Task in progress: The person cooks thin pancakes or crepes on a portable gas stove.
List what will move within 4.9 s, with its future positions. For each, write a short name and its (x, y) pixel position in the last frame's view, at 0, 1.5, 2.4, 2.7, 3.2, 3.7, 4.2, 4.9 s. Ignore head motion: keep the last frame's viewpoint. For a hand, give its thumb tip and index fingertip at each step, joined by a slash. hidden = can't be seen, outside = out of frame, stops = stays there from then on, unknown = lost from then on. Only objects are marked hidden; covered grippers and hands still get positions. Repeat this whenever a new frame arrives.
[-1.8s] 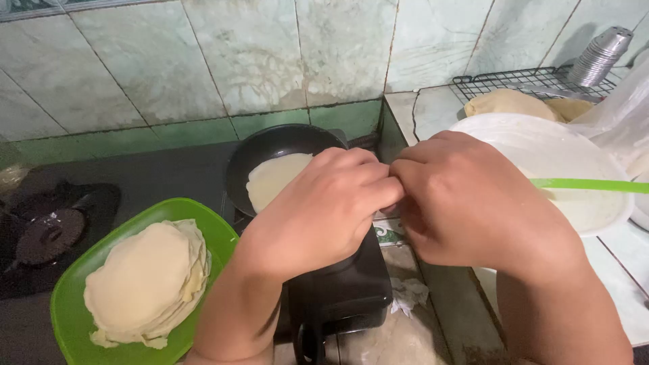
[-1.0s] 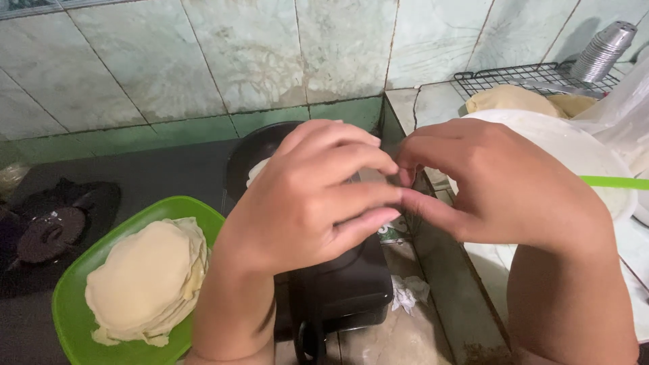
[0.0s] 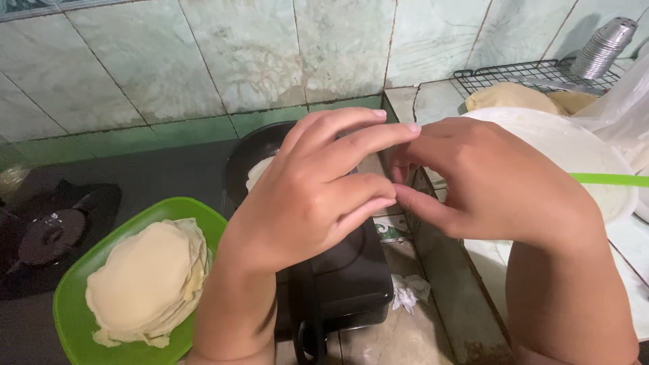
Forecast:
left hand: (392, 205)/(384, 186) (396, 177)/(389, 173) (398, 169)/(392, 163) (401, 173)/(396, 164) (406, 173)/(395, 173) (390, 177)/(386, 183) (401, 175)/(386, 178) (398, 171)/(403, 171)
right hand: (403, 198)/(409, 175) (415, 184)/(412, 160) (415, 182)/(411, 158) (417, 183)/(415, 160) (411, 186)/(421, 165) (404, 190)/(414, 173) (411, 189)/(421, 173) (410, 189)/(412, 169)

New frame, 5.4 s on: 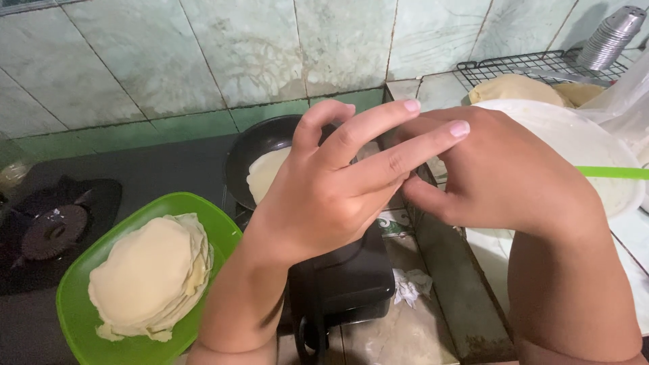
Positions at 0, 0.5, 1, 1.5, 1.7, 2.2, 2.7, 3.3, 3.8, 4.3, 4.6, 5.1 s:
left hand: (399, 151)/(438, 144) (395, 175)/(388, 173) (383, 182)/(368, 187) (379, 178)/(367, 184) (383, 178)/(370, 184) (391, 179)/(376, 178) (384, 181)/(374, 183) (386, 181)/(378, 180) (386, 178)/(378, 175) (378, 176)/(368, 182) (377, 175)/(387, 177) (254, 177)/(248, 166)
right hand: (410, 183)/(407, 158) (419, 178)/(417, 157) (422, 174)/(416, 162) (426, 175)/(417, 160) (426, 175)/(412, 154) (426, 172)/(413, 156) (421, 178)/(412, 158) (421, 177)/(410, 155) (410, 182)/(410, 155) (421, 179)/(411, 154) (416, 175)/(414, 158) (402, 177)/(424, 168)

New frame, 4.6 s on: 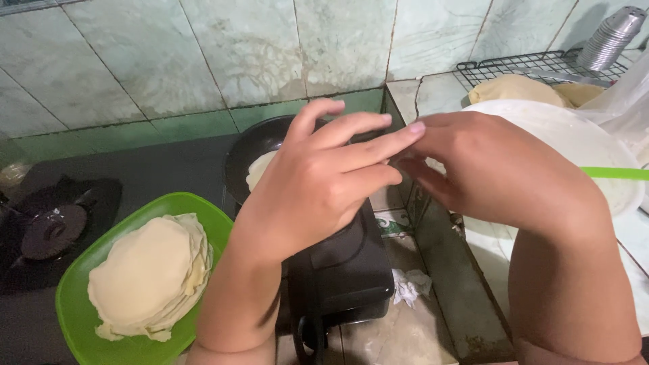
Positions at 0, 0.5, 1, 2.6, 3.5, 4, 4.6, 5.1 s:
black frying pan: (258, 148) (258, 148) (258, 148) outside (68, 274) outside (347, 145) (399, 152)
green plastic ladle: (612, 172) (612, 172) (612, 172) (612, 172) (612, 172) (612, 172) (612, 172) (586, 167)
thin cooked crepe: (260, 168) (260, 168) (260, 168) outside (162, 252) stops
left hand: (375, 175)/(384, 176) (253, 177)/(247, 166) (236, 250)/(261, 267) outside outside (80, 354)/(51, 364) (339, 247)/(340, 252) (369, 254)/(363, 261)
right hand: (413, 175)/(411, 158) (400, 177)/(421, 168) (413, 172)/(440, 162) unknown

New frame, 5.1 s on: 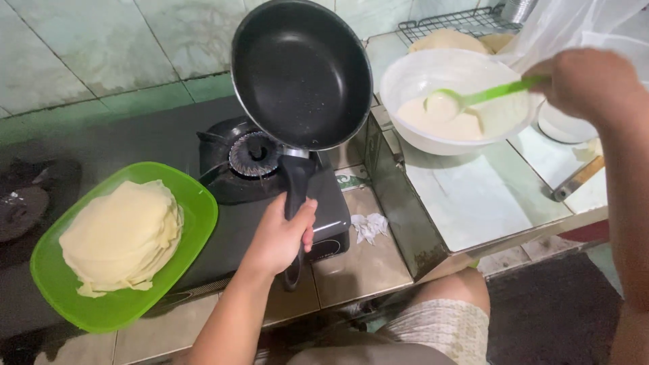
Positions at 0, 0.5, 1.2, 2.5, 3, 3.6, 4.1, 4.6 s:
black frying pan: (301, 86) (303, 103) (312, 112) (320, 140) (321, 143) (316, 146) (299, 143) (272, 136)
green plastic ladle: (482, 96) (480, 88) (464, 113) (458, 77) (454, 73) (344, 90) (303, 101) (274, 104)
left hand: (315, 204)/(312, 211) (315, 210)/(310, 218) (313, 213)/(309, 224) (301, 231)/(303, 237) (301, 232)/(305, 236) (296, 234)/(295, 241) (276, 244)/(282, 247) (256, 247)/(252, 263)
right hand: (537, 90)/(529, 83) (551, 66)/(528, 65) (523, 96)/(519, 87) (523, 62)/(528, 55) (524, 55)/(529, 52) (409, 55)/(408, 45) (356, 84)/(357, 80) (353, 90)/(344, 84)

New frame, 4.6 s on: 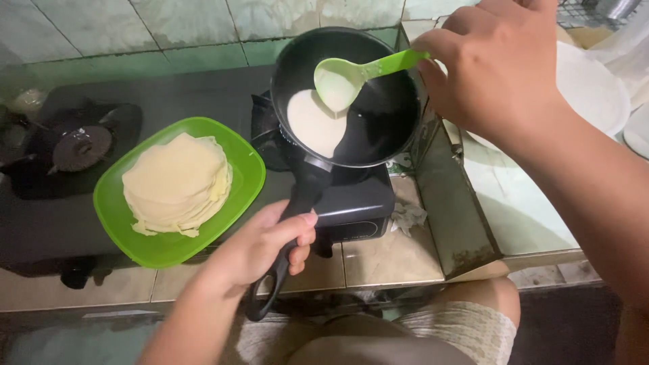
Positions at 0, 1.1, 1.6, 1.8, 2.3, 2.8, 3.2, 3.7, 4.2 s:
black frying pan: (347, 106) (384, 75) (425, 42) (429, 22) (360, 26) (347, 39) (325, 25) (318, 35) (344, 76)
green plastic ladle: (367, 71) (418, 41) outside outside outside outside outside outside (469, 0)
left hand: (313, 217)/(306, 233) (360, 114)/(362, 130) (384, 29)/(381, 45) (380, 9)/(381, 21) (397, 103)/(396, 122) (385, 150)/(382, 154) (319, 177)/(317, 174) (310, 172)/(304, 183) (305, 184)/(312, 185)
right hand: (444, 68)/(436, 60) (523, 35)/(497, 41) outside unknown

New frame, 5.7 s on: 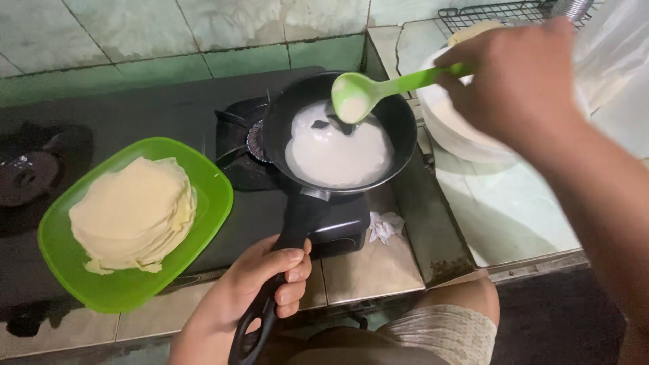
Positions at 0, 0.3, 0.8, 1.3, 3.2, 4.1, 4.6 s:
black frying pan: (339, 137) (327, 137) (310, 141) (306, 123) (273, 85) (241, 92) (241, 126)
green plastic ladle: (390, 87) (360, 86) (334, 84) (316, 55) (328, 13) hidden hidden
left hand: (296, 254)/(306, 252) (281, 254)/(294, 252) (262, 243)/(279, 242) (269, 258)/(289, 249) (256, 278)/(256, 261) (238, 219)/(240, 224) (237, 221)/(244, 220)
right hand: (446, 77)/(450, 69) (433, 83)/(417, 86) (411, 79)/(390, 80) (414, 54)/(388, 56) (510, 57)/(501, 46) unknown

